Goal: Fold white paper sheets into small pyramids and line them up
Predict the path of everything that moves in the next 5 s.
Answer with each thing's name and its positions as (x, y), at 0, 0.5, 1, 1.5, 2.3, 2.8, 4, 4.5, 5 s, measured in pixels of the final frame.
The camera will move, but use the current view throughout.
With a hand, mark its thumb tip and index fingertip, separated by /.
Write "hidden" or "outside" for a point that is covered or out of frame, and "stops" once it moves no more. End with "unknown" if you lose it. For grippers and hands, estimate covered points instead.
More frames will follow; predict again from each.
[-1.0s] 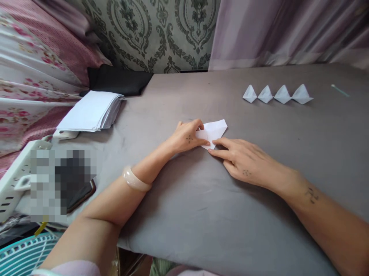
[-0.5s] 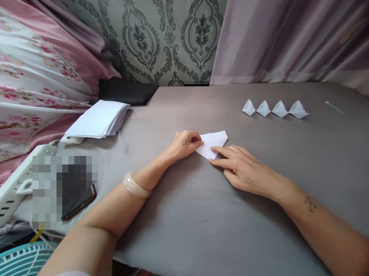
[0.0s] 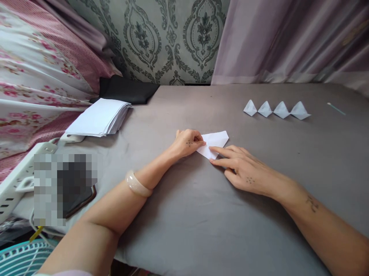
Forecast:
left hand: (205, 143)/(202, 145) (206, 143)/(201, 144) (196, 131)/(191, 140) (189, 145)/(188, 143) (186, 143)/(185, 141) (211, 170)/(202, 151) (204, 156)/(210, 155) (209, 165)/(209, 161) (209, 164)/(209, 163)
right hand: (231, 168)/(208, 164) (230, 163)/(211, 165) (227, 164)/(212, 165) (226, 164)/(212, 164) (226, 164)/(211, 164) (225, 165)/(211, 163) (218, 166)/(210, 166) (234, 158)/(221, 156) (221, 147)/(218, 137)

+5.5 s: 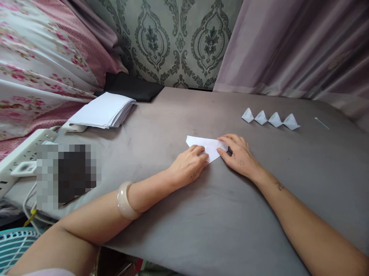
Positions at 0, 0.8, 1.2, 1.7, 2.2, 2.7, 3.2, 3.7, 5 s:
left hand: (208, 162)/(207, 161) (202, 156)/(203, 142) (193, 144)/(197, 137) (191, 142)/(196, 140) (192, 142)/(194, 145) (185, 144)/(193, 148) (201, 144)/(193, 149) (190, 141)/(186, 139) (194, 143)/(194, 140)
right hand: (220, 149)/(217, 141) (223, 151)/(219, 153) (223, 151)/(219, 153) (222, 149)/(217, 148) (229, 151)/(218, 150) (232, 155)/(219, 154) (209, 156)/(207, 144) (220, 156)/(219, 153) (234, 148)/(231, 143)

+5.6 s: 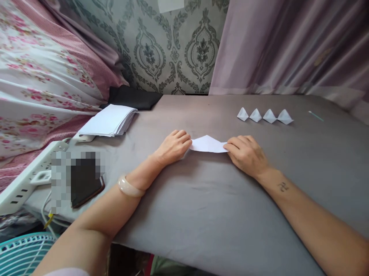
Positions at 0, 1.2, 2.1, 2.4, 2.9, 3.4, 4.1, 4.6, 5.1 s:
partly folded white paper sheet: (208, 144) (208, 144) (207, 144) (207, 144) (207, 144) (207, 143) (207, 143) (207, 143) (218, 147)
left hand: (189, 144)/(187, 147) (193, 146)/(186, 151) (190, 145)/(183, 151) (189, 145)/(185, 149) (189, 145)/(200, 140) (194, 148)/(205, 148) (191, 156)/(195, 153) (185, 154)/(186, 157) (216, 151)/(221, 147)
right hand: (229, 147)/(225, 150) (226, 148)/(229, 153) (224, 149)/(229, 154) (225, 149)/(228, 153) (225, 148)/(230, 150) (225, 154)/(219, 156) (214, 158)/(218, 148) (232, 154)/(228, 156) (243, 148)/(234, 146)

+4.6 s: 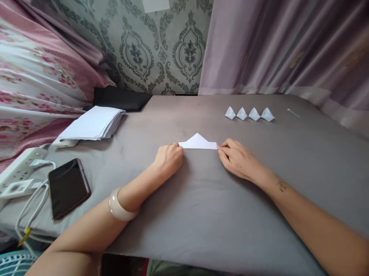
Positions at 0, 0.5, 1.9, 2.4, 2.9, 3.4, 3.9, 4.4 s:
partly folded white paper sheet: (198, 142) (207, 145) (223, 156) (218, 148) (199, 140) (196, 142) (197, 143) (199, 144)
left hand: (177, 154)/(177, 157) (206, 150)/(211, 145) (221, 140)/(222, 143) (218, 137)/(215, 123) (196, 124)/(194, 112) (195, 125)/(195, 113) (198, 125)/(198, 114) (199, 126)/(199, 113)
right hand: (221, 152)/(218, 154) (231, 145)/(223, 143) (230, 151)/(227, 141) (222, 143)/(218, 128) (199, 123)/(197, 118) (198, 127)/(195, 116) (201, 126)/(196, 116) (201, 123)/(197, 117)

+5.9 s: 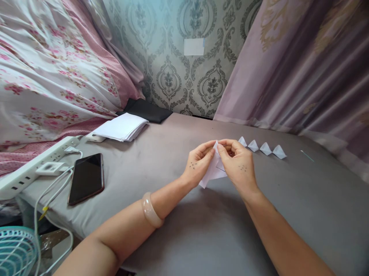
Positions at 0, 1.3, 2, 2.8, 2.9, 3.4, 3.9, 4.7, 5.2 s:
partly folded white paper sheet: (214, 166) (207, 163) (209, 167) (208, 164) (208, 164) (206, 166) (206, 166) (209, 165) (209, 166)
left hand: (217, 150)/(218, 143) (211, 140)/(212, 142) (211, 142)/(210, 145) (211, 145)/(208, 147) (210, 145)/(208, 147) (208, 145)/(207, 146) (210, 147)/(211, 144) (214, 145)/(211, 144) (214, 146)/(212, 145)
right hand: (218, 145)/(217, 144) (211, 150)/(211, 160) (209, 150)/(207, 149) (209, 150)/(208, 142) (209, 150)/(207, 142) (212, 151)/(204, 141) (216, 155)/(206, 140) (214, 144)/(212, 145) (212, 148)/(212, 146)

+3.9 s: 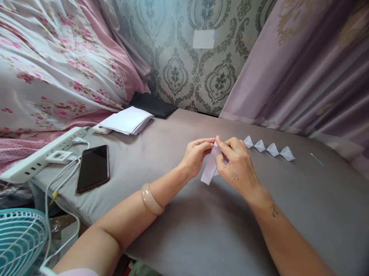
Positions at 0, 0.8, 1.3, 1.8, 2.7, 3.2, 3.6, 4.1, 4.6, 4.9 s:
partly folded white paper sheet: (212, 163) (215, 162) (215, 163) (222, 172) (216, 176) (224, 169) (229, 174) (219, 143) (224, 153) (218, 157)
left hand: (217, 144)/(218, 141) (221, 142)/(218, 141) (221, 144)/(219, 142) (223, 148)/(218, 150) (217, 154)/(213, 154) (211, 151)/(215, 146) (218, 159)/(225, 159) (218, 155)/(215, 156) (222, 165)/(220, 164) (216, 143)/(215, 142)
right hand: (222, 152)/(213, 137) (222, 142)/(218, 142) (219, 145)/(219, 144) (218, 152)/(217, 152) (215, 159)/(216, 159) (223, 157)/(224, 156) unknown

